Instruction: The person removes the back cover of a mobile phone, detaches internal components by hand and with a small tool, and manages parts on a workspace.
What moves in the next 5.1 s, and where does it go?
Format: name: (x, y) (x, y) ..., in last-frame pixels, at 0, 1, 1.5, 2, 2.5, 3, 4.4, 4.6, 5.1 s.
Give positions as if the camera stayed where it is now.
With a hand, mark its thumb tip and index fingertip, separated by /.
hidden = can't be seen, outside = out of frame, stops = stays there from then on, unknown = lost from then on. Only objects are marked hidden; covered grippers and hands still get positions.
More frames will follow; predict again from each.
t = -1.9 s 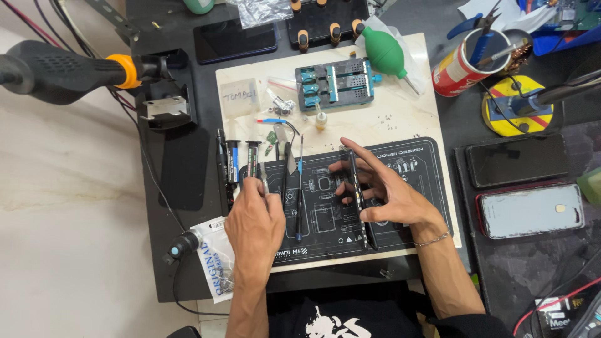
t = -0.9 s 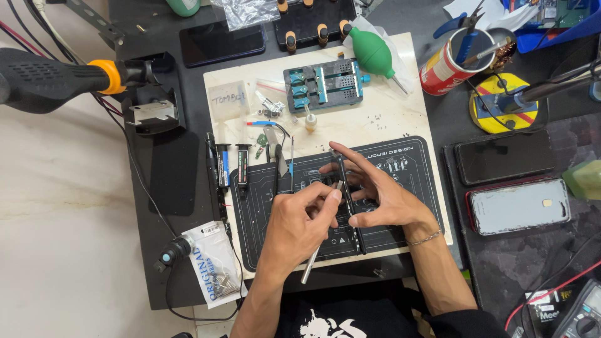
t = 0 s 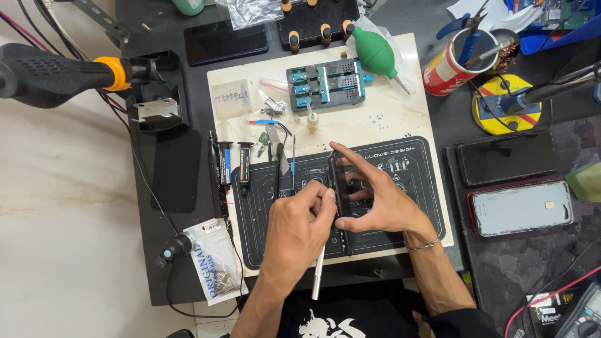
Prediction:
smartphone body: (338, 203) (346, 208) (348, 207) (347, 202) (352, 208) (360, 206) stops
black phone back cover: (342, 203) (348, 208) (350, 205) (351, 201) (356, 205) (362, 205) stops
silver craft knife: (321, 253) hidden hidden (288, 268) (249, 234) (242, 212) (270, 188) (265, 183) (259, 185)
left hand: (333, 193)/(327, 205) (332, 191)/(328, 199) (328, 193)/(322, 201) (326, 194)/(321, 203) (320, 191)/(312, 191) (310, 196)/(313, 186) (321, 199)/(321, 198) (315, 200)/(316, 193) (308, 198)/(315, 187)
right hand: (340, 226)/(333, 145) (349, 233)/(330, 149) (349, 233)/(332, 151) (351, 230)/(334, 147) (357, 230)/(327, 157) (358, 211)/(321, 170) (352, 205)/(325, 189) stops

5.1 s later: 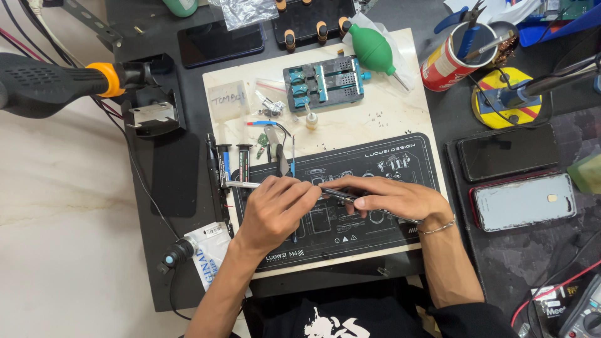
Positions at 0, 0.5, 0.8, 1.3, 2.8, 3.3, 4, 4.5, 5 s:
smartphone body: (363, 204) (366, 201) (366, 201) (367, 204) (366, 191) (360, 189) (337, 187) (324, 187) (311, 182)
black phone back cover: (365, 202) (367, 199) (368, 199) (369, 202) (385, 187) (378, 186) (358, 180) (367, 174) (379, 186)
silver craft knife: (260, 186) (251, 217) (250, 219) (255, 181) (245, 166) (257, 179) (273, 197) stops
left hand: (310, 197)/(317, 186) (317, 191)/(316, 180) (313, 191)/(316, 180) (301, 191)/(314, 183) (261, 170)/(259, 171) (260, 178)/(256, 179) (343, 201)/(338, 185) (311, 192)/(316, 184) (293, 187)/(302, 180)
right hand: (357, 203)/(328, 185) (351, 194)/(329, 181) (349, 195)/(328, 180) (352, 198)/(325, 181) (370, 148)/(335, 147) (366, 156)/(340, 151) (354, 157)/(340, 139) (384, 148)/(350, 147) (391, 159)/(375, 149)

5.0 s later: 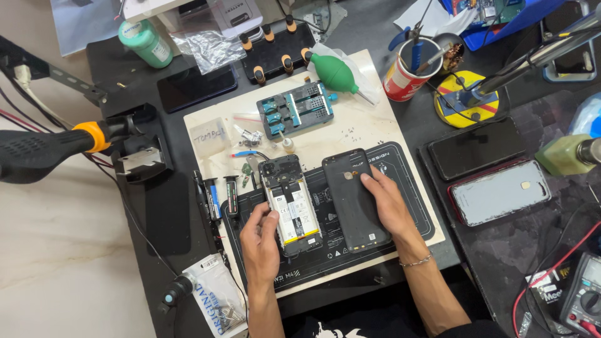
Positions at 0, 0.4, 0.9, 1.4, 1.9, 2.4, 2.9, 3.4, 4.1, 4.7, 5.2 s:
smartphone body: (291, 205) (299, 203) (315, 197) (325, 195) (325, 194) (325, 194) (323, 197) (323, 198) (314, 220) (304, 226) (301, 227)
black phone back cover: (356, 200) (354, 200) (377, 190) (381, 192) (380, 186) (380, 172) (380, 162) stops
thin black and blue screwdriver: (275, 188) (275, 188) (275, 188) (275, 188) (275, 188) (275, 188) (275, 188) (275, 188) (275, 188) (271, 197) (262, 202)
black tweezers: (262, 192) (262, 192) (262, 192) (262, 192) (262, 192) (262, 192) (262, 192) (262, 192) (262, 192) (262, 192) (243, 201)
left hand: (274, 213)/(283, 205) (279, 212)/(288, 205) (289, 208)/(295, 201) (295, 206)/(300, 199) (293, 203)/(297, 195) (293, 203)/(295, 195) (292, 204)/(294, 196) (293, 206)/(298, 199) (298, 223)/(302, 213) (271, 225)/(264, 231) (260, 228)/(252, 234)
right hand: (362, 173)/(348, 166) (361, 185)/(360, 169) (402, 184)/(410, 162) (396, 214)/(438, 164) (396, 218)/(399, 194) (397, 196)/(400, 189) (395, 188)/(397, 181) (393, 186)/(398, 176) (343, 226)/(335, 190) (344, 226)/(338, 191) (340, 228)/(334, 194)

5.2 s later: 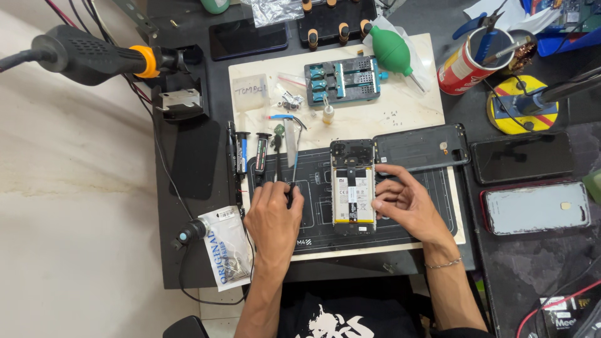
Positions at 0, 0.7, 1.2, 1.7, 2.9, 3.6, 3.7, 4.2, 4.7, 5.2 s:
smartphone body: (354, 187) (365, 179) (388, 169) (402, 170) (580, 223) stops
black phone back cover: (421, 149) (421, 149) (421, 149) (421, 149) (449, 154) (511, 225) (508, 223) (514, 238) (518, 244) (530, 248)
left hand: (296, 189)/(287, 193) (322, 181)/(318, 172) (345, 185)/(340, 176) (350, 181)/(340, 180) (447, 144)/(445, 138) (519, 217)/(515, 213) (515, 215)/(511, 213) (520, 228)/(518, 224) (525, 235)/(508, 233) (516, 265)/(533, 259)
right hand: (373, 206)/(373, 172) (373, 206)/(375, 171) (381, 200)/(383, 167) (376, 197)/(381, 170) (472, 211)/(490, 187) (536, 275)/(572, 266) (548, 277)/(595, 269) (584, 284)/outside outside outside

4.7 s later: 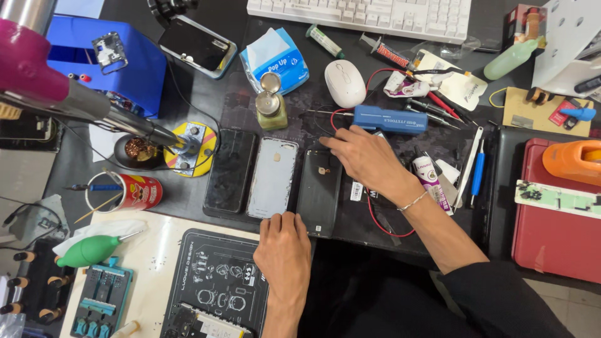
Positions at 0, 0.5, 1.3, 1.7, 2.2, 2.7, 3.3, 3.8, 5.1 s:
smartphone body: (208, 325) (208, 325) (208, 325) (208, 325) (208, 325) (208, 325) (208, 325) (208, 325) outside
black phone back cover: (319, 192) (322, 188) (312, 181) (311, 178) (311, 179) (312, 187) (310, 189) stops
left hand: (296, 215)/(293, 227) (320, 232)/(316, 216) (310, 227)/(301, 216) (307, 227)/(301, 214) (281, 229)/(272, 212) (279, 230)/(272, 216) (279, 228)/(272, 216) (254, 254)/(249, 259) outside
right hand: (338, 154)/(323, 139) (343, 148)/(322, 138) (341, 145)/(326, 134) (337, 146)/(327, 133) (331, 220)/(324, 210) (331, 231)/(327, 224) (328, 232)/(324, 224) (312, 221)/(318, 216) outside

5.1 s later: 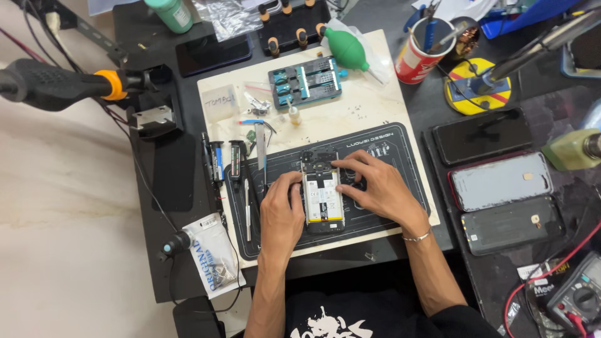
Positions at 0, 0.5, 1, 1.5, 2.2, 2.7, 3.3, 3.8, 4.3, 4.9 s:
smartphone body: (322, 191) (325, 191) (322, 185) (321, 179) (315, 181) (312, 183) (309, 181) (302, 192) stops
thin black and blue screwdriver: (265, 174) (265, 174) (265, 174) (265, 174) (265, 174) (262, 172) (262, 172) (259, 171) (251, 171) (253, 171)
left hand: (294, 186)/(298, 176) (296, 178)/(298, 168) (296, 175)/(296, 165) (296, 174)/(296, 166) (245, 174)/(245, 171) (271, 186)/(263, 189) (268, 192)/(262, 196) (266, 192)/(258, 196) (257, 190)/(256, 194) (257, 191)/(256, 195)
right hand: (338, 191)/(334, 165) (336, 172)/(335, 152) (335, 172)/(333, 146) (338, 170)/(333, 145) (336, 172)/(329, 146) (334, 173)/(327, 149) (333, 165)/(331, 151) (305, 171)/(302, 154) (288, 180)/(270, 159) (293, 179)/(271, 159)

